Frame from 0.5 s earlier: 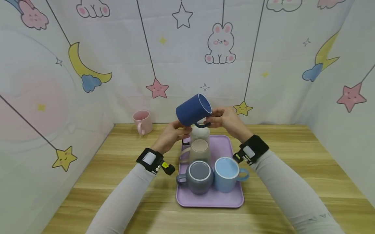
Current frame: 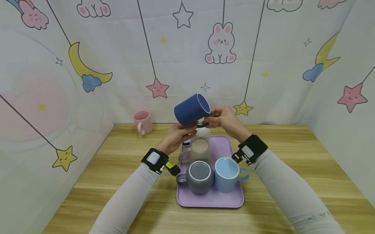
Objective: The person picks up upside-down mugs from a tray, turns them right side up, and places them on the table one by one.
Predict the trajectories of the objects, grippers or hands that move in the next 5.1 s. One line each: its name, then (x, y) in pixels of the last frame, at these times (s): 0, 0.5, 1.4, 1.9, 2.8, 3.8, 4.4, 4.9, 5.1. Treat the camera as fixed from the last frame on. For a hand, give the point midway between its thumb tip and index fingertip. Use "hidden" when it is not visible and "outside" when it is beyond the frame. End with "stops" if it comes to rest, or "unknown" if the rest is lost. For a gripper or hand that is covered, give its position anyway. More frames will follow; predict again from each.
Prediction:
dark blue mug: (192, 110) (190, 109) (192, 109) (185, 107) (173, 105) (163, 112) (162, 121) stops
left hand: (192, 126) (190, 124) (186, 122) (179, 120) (167, 117) (158, 123) (158, 129) (161, 127) (161, 125)
right hand: (201, 119) (199, 119) (212, 126) (226, 139) (226, 147) stops

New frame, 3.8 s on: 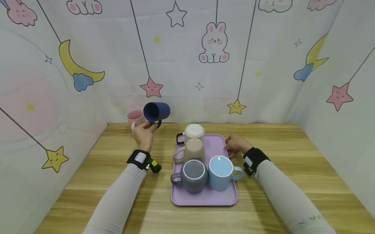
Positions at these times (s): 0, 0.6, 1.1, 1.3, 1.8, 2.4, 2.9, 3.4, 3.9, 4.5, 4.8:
dark blue mug: (157, 112) (156, 121) stops
left hand: (152, 122) (152, 129) (156, 126) (156, 125) (156, 124) (152, 128) (162, 133) (172, 139) (174, 143) stops
right hand: (220, 146) (220, 146) (220, 145) (220, 146) (221, 146) (221, 146) (220, 146) (220, 146) (220, 145) (225, 135) (227, 138)

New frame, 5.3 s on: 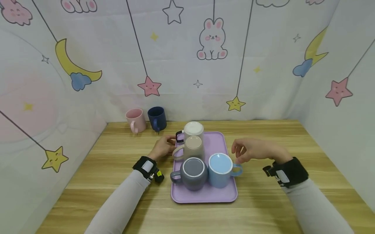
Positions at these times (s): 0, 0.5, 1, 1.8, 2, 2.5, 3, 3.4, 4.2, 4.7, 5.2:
light blue mug: (220, 170) (220, 170) (220, 169) (222, 156) (222, 153) (222, 142) (218, 132) (213, 126) (209, 121) (206, 117) (203, 115)
right hand: (230, 157) (231, 169) (231, 166) (232, 152) (233, 149) (233, 140) (231, 134) (225, 129) (221, 126) (217, 123) (214, 122)

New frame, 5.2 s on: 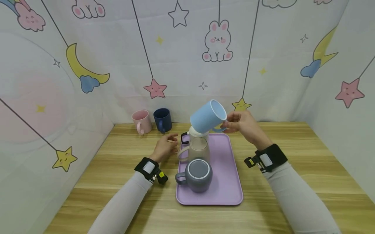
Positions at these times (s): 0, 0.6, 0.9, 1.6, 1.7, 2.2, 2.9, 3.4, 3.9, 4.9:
light blue mug: (208, 116) (205, 113) (204, 112) (198, 107) (197, 107) (194, 106) (193, 105) (200, 107) (204, 106) (196, 103)
left hand: (175, 138) (178, 129) (180, 126) (187, 122) (188, 123) (192, 122) (190, 120) (191, 118) (192, 116) (184, 113)
right hand: (219, 123) (215, 120) (214, 120) (208, 117) (206, 117) (201, 117) (199, 117) (201, 122) (203, 123) (227, 138)

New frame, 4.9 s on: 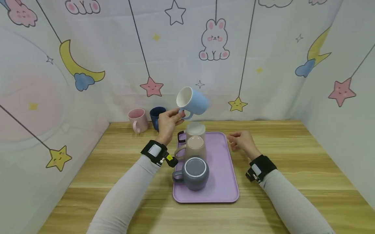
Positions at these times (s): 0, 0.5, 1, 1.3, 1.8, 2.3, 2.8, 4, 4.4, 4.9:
light blue mug: (193, 101) (187, 101) (184, 106) (182, 109) (181, 114) stops
left hand: (181, 111) (177, 111) (175, 114) (175, 117) (175, 120) (175, 122) (176, 122) (172, 117) (178, 123) (183, 131)
right hand: (224, 136) (223, 143) (223, 149) stops

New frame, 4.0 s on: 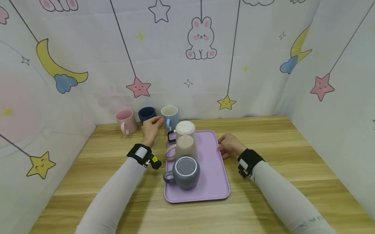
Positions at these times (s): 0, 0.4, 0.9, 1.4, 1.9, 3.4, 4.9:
white mug with black handle: (185, 129) (185, 129) (185, 129) (185, 129) (187, 128) (188, 118) (193, 109)
left hand: (161, 117) (168, 123) (173, 131) (174, 133) (174, 130) (174, 119) (179, 114)
right hand: (214, 146) (213, 146) (213, 146) (213, 146) (213, 146) (212, 146) (204, 131)

